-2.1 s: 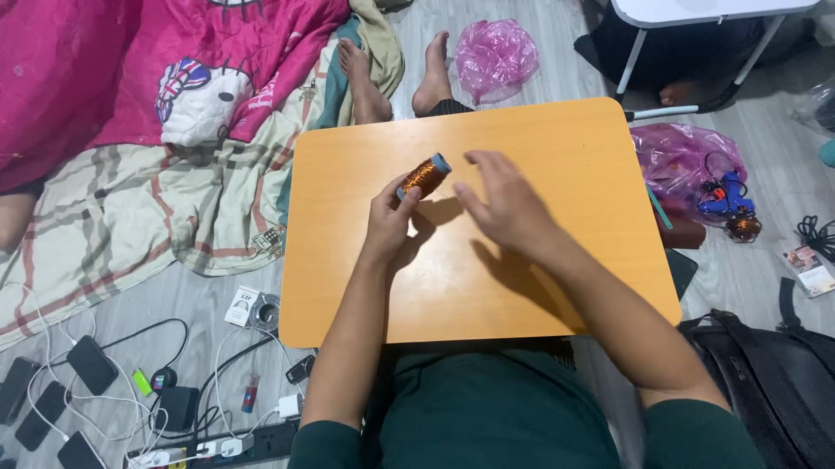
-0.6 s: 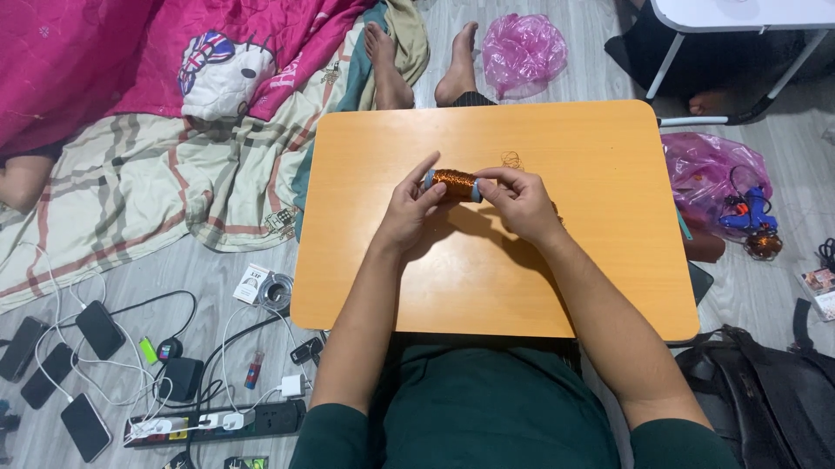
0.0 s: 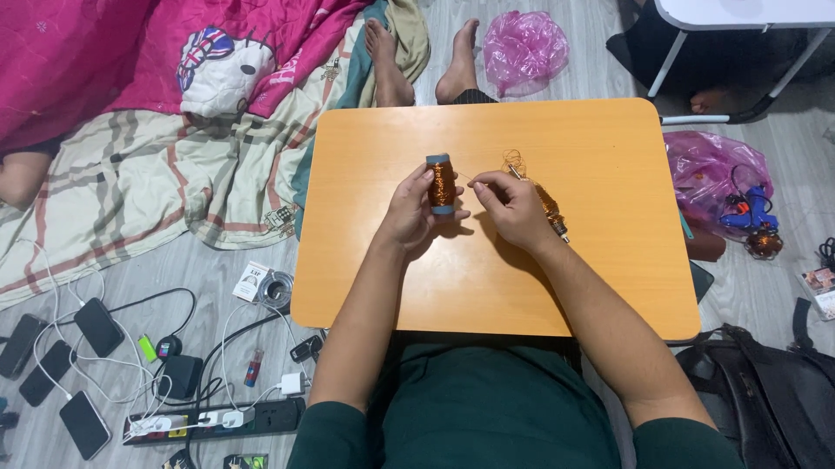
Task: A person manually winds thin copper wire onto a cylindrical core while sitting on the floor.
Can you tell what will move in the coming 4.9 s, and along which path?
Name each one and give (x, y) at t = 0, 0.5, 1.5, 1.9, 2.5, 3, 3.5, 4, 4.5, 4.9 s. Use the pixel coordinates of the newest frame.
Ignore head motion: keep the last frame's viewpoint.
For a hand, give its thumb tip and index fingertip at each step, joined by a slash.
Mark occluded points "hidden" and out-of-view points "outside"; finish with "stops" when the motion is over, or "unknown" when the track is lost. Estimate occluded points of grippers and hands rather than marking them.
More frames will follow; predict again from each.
blue-gray tube wound with copper wire: (441, 184) (438, 185) (430, 187) (435, 186) (430, 187) (441, 193) (449, 213) (455, 215) (446, 188) (450, 191)
left hand: (435, 178)/(448, 166) (459, 189)/(454, 170) (443, 181)/(440, 171) (428, 171)/(446, 171) (426, 175)/(437, 173) (424, 181)/(441, 176) (444, 192)/(458, 200) (475, 224)/(475, 201) (452, 182)/(451, 171) (442, 172)/(452, 175)
right hand: (474, 184)/(468, 184) (473, 191)/(471, 189) (484, 184)/(481, 190) (483, 184)/(480, 186) (472, 194)/(464, 192) (469, 195)/(473, 202) (475, 205)/(478, 210) (479, 197)/(483, 204) (474, 208)/(459, 200) (482, 213)/(456, 204)

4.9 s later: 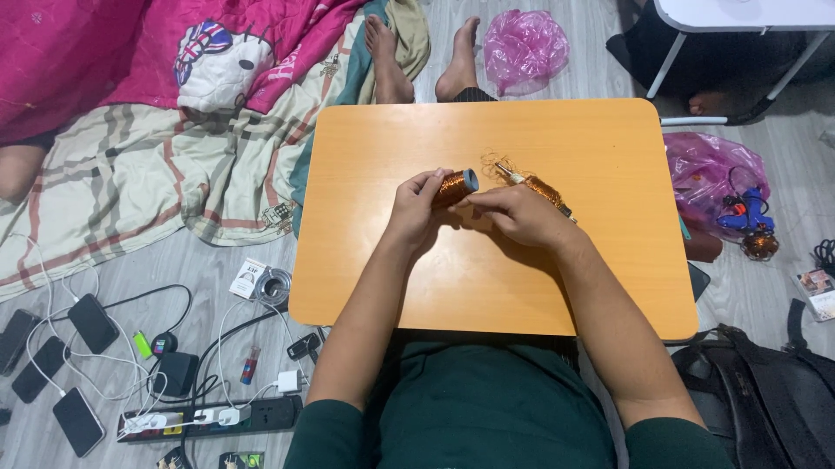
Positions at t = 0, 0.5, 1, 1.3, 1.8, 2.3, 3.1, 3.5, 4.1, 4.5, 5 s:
blue-gray tube wound with copper wire: (451, 189) (453, 190) (435, 181) (445, 190) (448, 194) (452, 198) (462, 188) (450, 172) (450, 175) (458, 192) (464, 212)
left hand: (444, 170)/(453, 173) (471, 195)/(470, 176) (423, 160)/(442, 168) (434, 172)/(445, 174) (426, 168)/(455, 183) (445, 179)/(462, 187) (448, 187)/(451, 179) (449, 184)/(449, 162) (461, 183)/(444, 162) (470, 197)/(460, 177) (470, 220)/(471, 204)
right hand: (483, 211)/(457, 202) (486, 209)/(469, 207) (481, 203)/(471, 198) (481, 199)/(472, 195) (479, 197)/(481, 192) (489, 196)/(486, 191) (494, 197)/(494, 190) (487, 207)/(488, 202) (484, 207)/(486, 205) (480, 195)/(498, 200) (477, 194)/(487, 194)

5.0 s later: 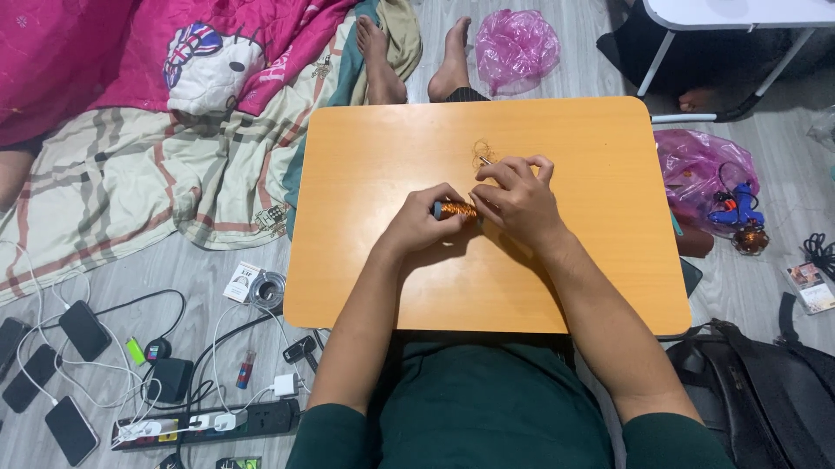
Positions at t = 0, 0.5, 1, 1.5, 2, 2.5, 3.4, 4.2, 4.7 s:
blue-gray tube wound with copper wire: (457, 211) (456, 216) (432, 180) (436, 182) (451, 199) (458, 212) (431, 180) (425, 175) (425, 174)
metal shaft with bulging copper coil: (517, 181) (523, 172) (500, 186) (492, 206) (502, 181) (509, 162) (483, 209) (492, 218) (501, 207)
left hand: (463, 219)/(464, 203) (468, 229)/(465, 201) (443, 179)/(437, 162) (456, 185)/(439, 163) (468, 210)/(461, 182) (475, 230)/(473, 197) (448, 180)/(431, 160) (449, 181)/(419, 162) (442, 179)/(420, 161)
right hand: (470, 193)/(480, 193) (470, 193)/(472, 198) (466, 212)/(467, 209) (463, 213)/(460, 211) (475, 189)/(472, 188) (476, 184)/(477, 187) (458, 224)/(457, 223) (469, 200)/(456, 194) (472, 197)/(469, 194)

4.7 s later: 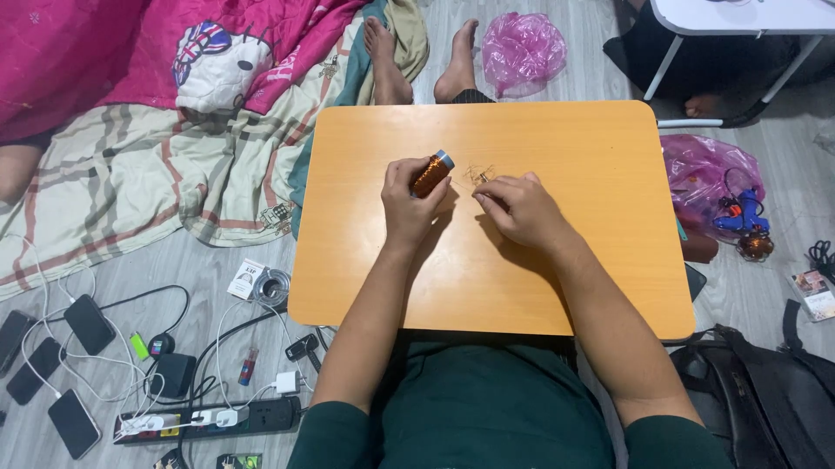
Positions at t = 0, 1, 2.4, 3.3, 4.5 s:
blue-gray tube wound with copper wire: (431, 175) (441, 189) (418, 178) (391, 174) (375, 174)
metal shaft with bulging copper coil: (506, 208) (518, 201) (518, 201) (557, 172) (615, 136)
left hand: (448, 179)/(426, 161) (459, 194)/(456, 162) (455, 183)/(435, 188) (422, 169)/(407, 185) (388, 154)/(390, 176)
right hand: (478, 198)/(475, 195) (492, 189)/(487, 185) (484, 207)/(478, 201) (555, 156)/(552, 146) (622, 140)/(633, 118)

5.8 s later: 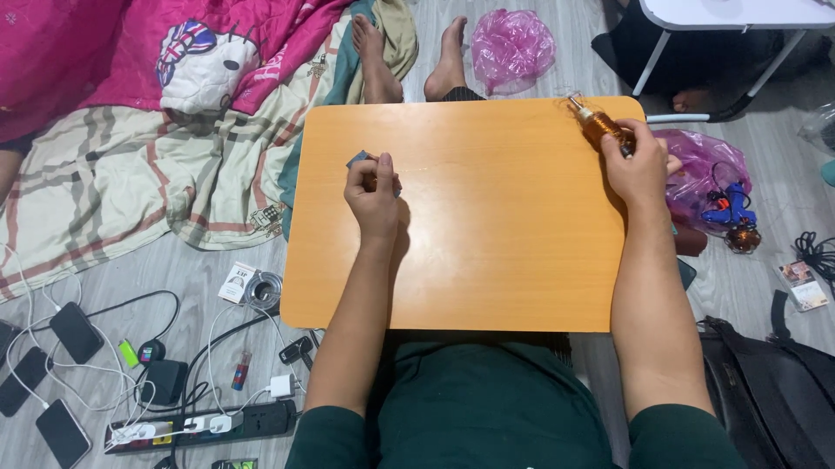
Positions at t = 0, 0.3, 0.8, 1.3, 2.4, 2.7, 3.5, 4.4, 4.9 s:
blue-gray tube wound with copper wire: (370, 173) (370, 172) (338, 179) (343, 179) (396, 177) (405, 180) (404, 175) (430, 176) (475, 218)
metal shaft with bulging copper coil: (603, 130) (609, 130) (614, 133) (614, 129) (618, 125) stops
left hand: (382, 155)/(384, 174) (385, 156)/(386, 175) (334, 158)/(345, 175) (341, 157)/(349, 175) (420, 170)/(414, 185) (428, 176)/(419, 190) (426, 166)/(420, 170) (440, 190)/(431, 156) (470, 237)/(492, 206)
right hand: (601, 137)/(617, 123) (593, 147)/(620, 116) (635, 125)/(633, 139) (633, 124)/(644, 123) (613, 140)/(640, 114) (624, 128)/(645, 117) (495, 190)/(495, 196) (506, 187)/(497, 184) (515, 175)/(509, 179)

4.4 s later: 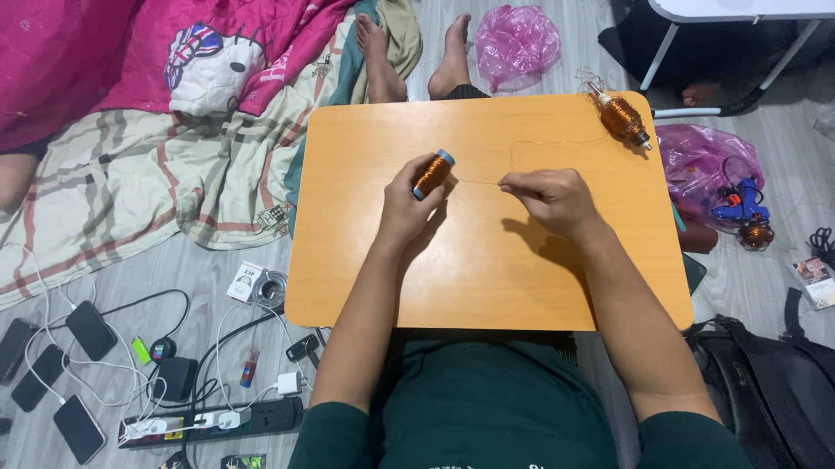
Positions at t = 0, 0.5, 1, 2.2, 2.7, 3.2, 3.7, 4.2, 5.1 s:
blue-gray tube wound with copper wire: (432, 175) (477, 216) (474, 201) (457, 195) (463, 195) (454, 179) (470, 213) (468, 220) (470, 202)
metal shaft with bulging copper coil: (621, 119) (621, 119) (621, 119) (621, 119) (621, 119) (621, 119) (621, 119) (612, 128) (576, 155)
left hand: (442, 188)/(432, 154) (471, 235)/(493, 204) (478, 230)/(479, 181) (463, 207)/(460, 179) (460, 217)/(458, 180) (462, 194)/(446, 162) (477, 239)/(483, 200) (460, 242)/(465, 203) (475, 227)/(472, 193)
right hand: (507, 184)/(499, 182) (516, 173)/(510, 176) (492, 185)/(486, 175) (496, 190)/(489, 187) (495, 190)/(486, 184) (475, 218)/(471, 206) (489, 199)/(479, 201) (484, 191)/(485, 193) (477, 211)/(468, 204)

